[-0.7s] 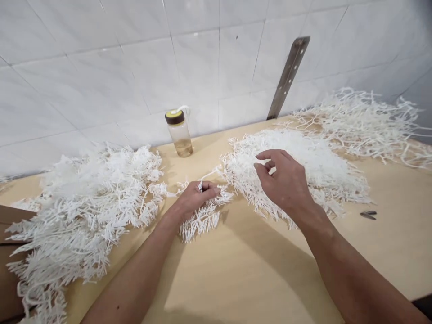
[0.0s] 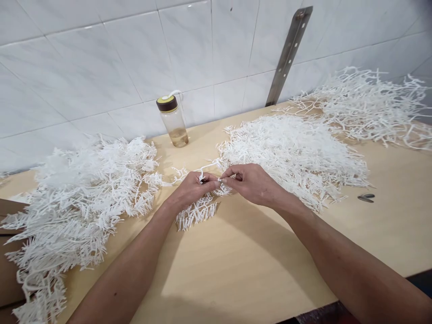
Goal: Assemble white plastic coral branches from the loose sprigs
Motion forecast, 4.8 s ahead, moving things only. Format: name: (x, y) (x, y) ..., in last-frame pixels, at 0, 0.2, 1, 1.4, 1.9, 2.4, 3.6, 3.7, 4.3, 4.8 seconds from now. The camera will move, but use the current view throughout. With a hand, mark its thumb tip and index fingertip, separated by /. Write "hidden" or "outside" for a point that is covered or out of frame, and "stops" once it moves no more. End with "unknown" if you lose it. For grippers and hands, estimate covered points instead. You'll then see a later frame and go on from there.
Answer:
white plastic coral branch: (200, 203) (200, 205) (202, 205) (203, 207) (203, 207) (201, 208) (204, 211) (203, 209) stops
right hand: (225, 180)/(223, 184) (227, 181)/(227, 186) (263, 147)/(261, 144) (228, 182)/(224, 186) (230, 182)/(233, 190) (227, 180)/(225, 184) (245, 164)/(242, 169) (259, 152)/(257, 156) (225, 183)/(222, 188) (229, 183)/(229, 190)

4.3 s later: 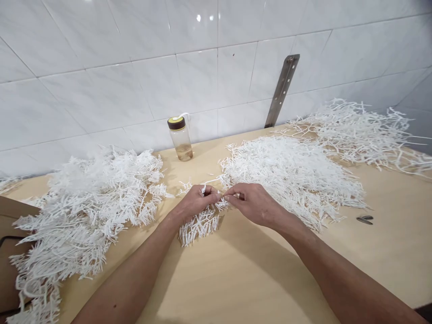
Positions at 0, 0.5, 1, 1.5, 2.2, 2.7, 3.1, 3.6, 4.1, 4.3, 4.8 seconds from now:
left hand: (225, 197)/(216, 203) (224, 197)/(216, 203) (223, 197)/(210, 204) (220, 200)/(212, 207) (218, 197)/(209, 203) (221, 207)/(214, 211) (223, 199)/(220, 203) (224, 200)/(218, 205) (223, 197)/(220, 203) (221, 194)/(214, 201) (221, 194)/(214, 202)
right hand: (227, 197)/(224, 202) (230, 198)/(230, 204) (228, 198)/(227, 205) (227, 199)/(225, 203) (225, 194)/(224, 200) (229, 189)/(227, 192) (269, 164)/(266, 159) (228, 197)/(228, 206) (226, 201)/(226, 207) (222, 199)/(221, 204) (222, 199)/(221, 204)

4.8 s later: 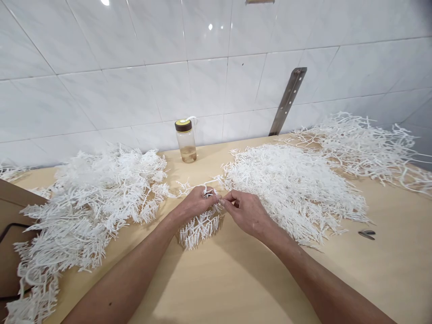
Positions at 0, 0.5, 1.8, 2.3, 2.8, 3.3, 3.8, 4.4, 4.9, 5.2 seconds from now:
left hand: (223, 197)/(216, 204) (222, 198)/(216, 205) (228, 190)/(219, 199) (226, 196)/(217, 204) (216, 181)/(213, 191) (227, 189)/(218, 197) (224, 189)/(218, 199) (229, 193)/(225, 198) (229, 192)/(219, 201) (228, 191)/(219, 201)
right hand: (224, 202)/(223, 207) (228, 205)/(228, 210) (229, 194)/(225, 194) (228, 202)/(228, 208) (265, 170)/(266, 173) (231, 189)/(230, 186) (231, 191)/(233, 195) (232, 191)/(231, 197) (231, 189)/(234, 201) (227, 193)/(229, 199)

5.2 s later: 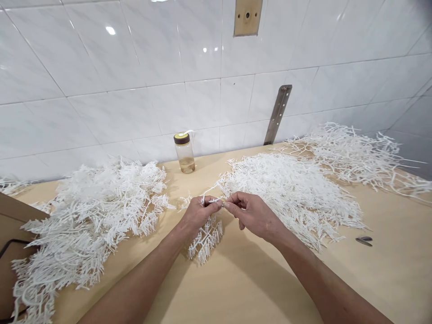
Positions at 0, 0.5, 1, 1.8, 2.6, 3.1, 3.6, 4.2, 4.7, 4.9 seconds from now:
left hand: (225, 201)/(217, 211) (227, 205)/(222, 211) (217, 197)/(211, 205) (221, 199)/(213, 207) (221, 201)/(213, 209) (220, 201)/(213, 209) (221, 202)/(215, 210) (215, 195)/(207, 204) (226, 201)/(219, 208) (225, 201)/(218, 209)
right hand: (225, 203)/(227, 209) (226, 204)/(229, 209) (231, 200)/(234, 205) (226, 201)/(224, 198) (223, 206)/(222, 209) (222, 205)/(222, 209) (221, 207)/(223, 214) (267, 179)/(265, 173) (225, 204)/(223, 204) (225, 204)/(223, 205)

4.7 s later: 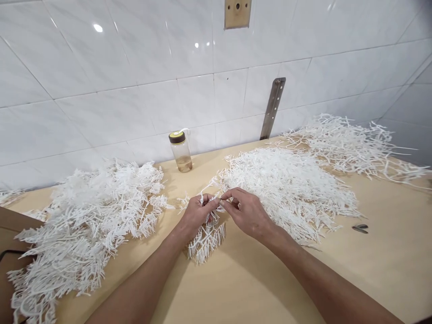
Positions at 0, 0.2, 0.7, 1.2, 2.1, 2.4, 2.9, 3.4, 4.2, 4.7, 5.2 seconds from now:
left hand: (224, 198)/(218, 206) (223, 199)/(216, 207) (223, 198)/(221, 205) (224, 198)/(219, 207) (215, 192)/(213, 198) (222, 197)/(217, 205) (225, 200)/(219, 207) (219, 195)/(213, 204) (224, 197)/(217, 206) (223, 197)/(215, 207) (216, 194)/(211, 202)
right hand: (224, 201)/(222, 201) (224, 201)/(222, 202) (224, 203)/(224, 207) (224, 204)/(224, 209) (232, 193)/(230, 193) (222, 203)/(220, 206) (224, 207)/(223, 211) (224, 206)/(223, 210) (224, 205)/(220, 208) (222, 207)/(222, 215) (236, 193)/(234, 195)

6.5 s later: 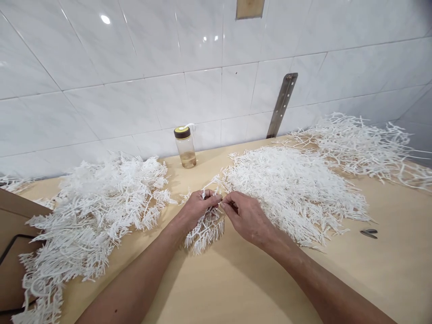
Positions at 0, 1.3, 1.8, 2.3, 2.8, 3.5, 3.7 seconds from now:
left hand: (225, 196)/(216, 204) (221, 193)/(217, 196) (221, 191)/(217, 199) (218, 192)/(218, 193) (225, 203)/(224, 196) (223, 204)/(217, 200) (223, 203)/(220, 202)
right hand: (225, 204)/(227, 211) (231, 195)/(230, 195) (221, 208)/(222, 213) (226, 205)/(225, 209) (227, 201)/(227, 206) (228, 198)/(229, 204) (228, 197)/(229, 203)

